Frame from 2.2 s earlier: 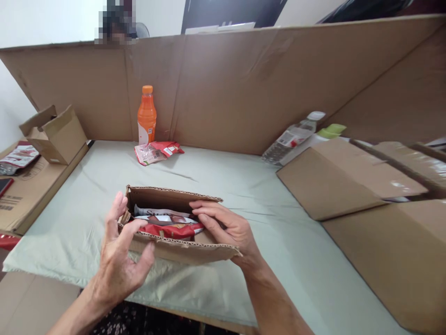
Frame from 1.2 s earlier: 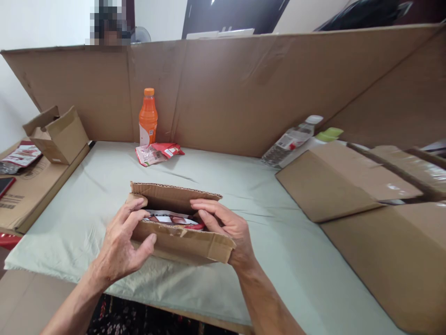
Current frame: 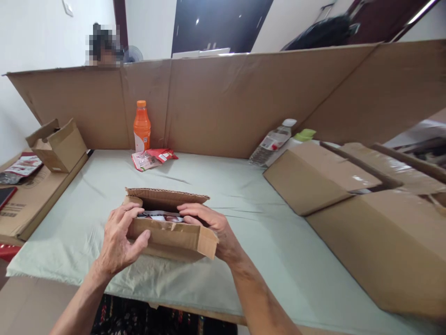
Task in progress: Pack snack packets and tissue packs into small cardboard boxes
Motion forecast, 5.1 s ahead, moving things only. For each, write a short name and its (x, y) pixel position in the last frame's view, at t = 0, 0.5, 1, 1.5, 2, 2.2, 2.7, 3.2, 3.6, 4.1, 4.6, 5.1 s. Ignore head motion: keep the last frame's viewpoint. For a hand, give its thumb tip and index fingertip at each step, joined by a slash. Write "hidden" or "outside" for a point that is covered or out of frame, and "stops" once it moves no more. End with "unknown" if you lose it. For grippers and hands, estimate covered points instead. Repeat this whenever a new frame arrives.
small taped cardboard box: (169, 228) (168, 234) (170, 233) (171, 232) (171, 229) (170, 229) (163, 223) (221, 216) (278, 184) (277, 170) (280, 178) (280, 178)
left hand: (142, 228)/(144, 213) (140, 231)/(143, 215) (141, 228)/(144, 213) (142, 228)/(143, 206) (142, 223)/(138, 201) (144, 225)/(146, 211) (147, 217)/(147, 207) (196, 206)/(197, 189) (186, 248)/(199, 238) (188, 259)/(200, 245) (192, 290)/(194, 270) (99, 187)/(99, 172)
right hand: (183, 216)/(177, 217) (185, 219)/(178, 222) (181, 232)/(174, 226) (210, 212)/(200, 215) (196, 222)/(190, 211) (191, 240)/(185, 217) (186, 252)/(172, 211) (247, 233)/(235, 200) (292, 187)/(307, 172) (288, 172)/(314, 162) (192, 210)/(188, 205) (192, 211)/(189, 206)

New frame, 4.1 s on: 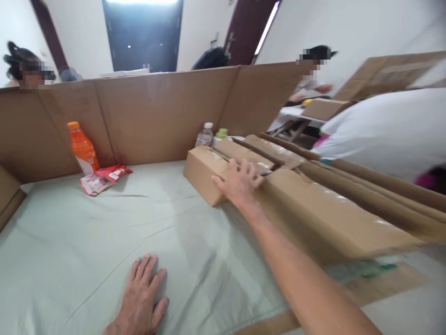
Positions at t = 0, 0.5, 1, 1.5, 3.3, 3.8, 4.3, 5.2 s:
small taped cardboard box: (211, 174) (218, 180) stops
small cardboard box with notched flaps: (7, 184) (7, 184) (7, 184) outside (112, 254) (123, 251) (115, 256) (115, 232)
left hand: (157, 297)/(166, 273) outside/(164, 310) (33, 241)/(31, 222) (5, 203)/outside (73, 290)/(85, 264) (91, 247)/(94, 243) (86, 253)/(92, 251) (89, 251)/(95, 250)
right hand: (218, 176)/(232, 163) (154, 230)/(151, 225) stops

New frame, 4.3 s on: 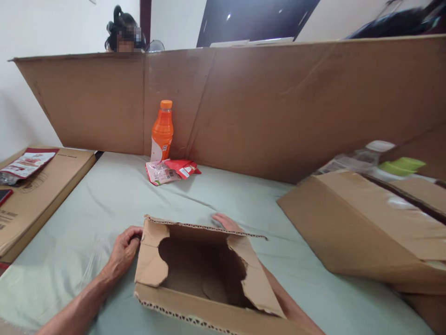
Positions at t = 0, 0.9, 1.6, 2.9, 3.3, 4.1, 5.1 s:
small cardboard box with notched flaps: (202, 274) (205, 258) (202, 266) (204, 273) (197, 278) (201, 281) (202, 295)
red snack packet: (183, 167) (181, 164) (244, 182) (221, 317) (166, 313) (173, 268) (176, 271)
left hand: (144, 237)/(149, 237) (147, 236)/(151, 237) (145, 243)/(148, 238) (143, 256)/(150, 232) (143, 263)/(151, 237) (144, 268)/(153, 236) (144, 275)/(154, 244)
right hand: (210, 226)/(210, 218) (186, 174)/(185, 165) (258, 183)/(252, 185) (253, 290)/(232, 274) (217, 285)/(197, 286) (209, 257)/(200, 264) (208, 262)/(196, 263)

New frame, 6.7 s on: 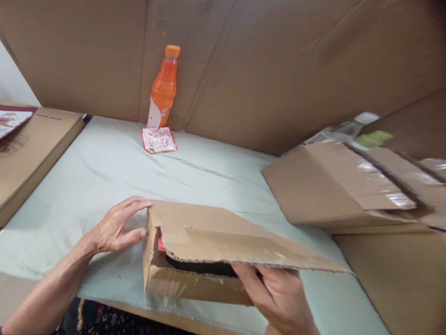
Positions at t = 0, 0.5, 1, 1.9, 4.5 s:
small cardboard box with notched flaps: (213, 255) (212, 254) (219, 245) (215, 239) (198, 222)
red snack packet: (162, 246) (156, 251) (151, 255) (220, 227) (197, 239)
left hand: (147, 234)/(156, 206) (142, 228)/(154, 208) (153, 241)/(154, 195) (152, 253)/(152, 197) (142, 254)/(140, 193)

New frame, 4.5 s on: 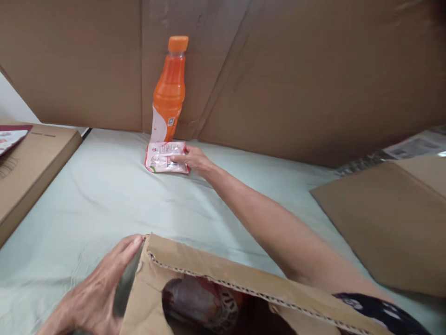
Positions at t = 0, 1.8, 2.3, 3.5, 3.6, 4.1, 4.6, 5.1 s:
small cardboard box with notched flaps: (223, 298) outside outside (242, 314) (232, 309) (226, 289) outside outside
pink and white snack packet: (167, 158) hidden outside hidden hidden hidden hidden hidden
left hand: outside/(136, 242) outside outside (165, 317)/(138, 231) (163, 312)/(147, 236) (158, 293)/(164, 249) outside outside

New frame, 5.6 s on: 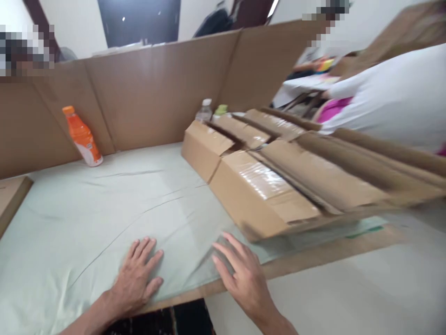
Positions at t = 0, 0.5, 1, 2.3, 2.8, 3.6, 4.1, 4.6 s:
left hand: (157, 279)/(163, 254) (122, 312)/(130, 288) (95, 270)/(95, 252) (96, 273)/(91, 261) unknown
right hand: (214, 256)/(209, 246) (183, 262)/(177, 244) (194, 271)/(188, 250) (192, 267)/(186, 251) (187, 265)/(188, 251) (195, 277)/(188, 259) (189, 277)/(189, 260) (190, 276)/(190, 260)

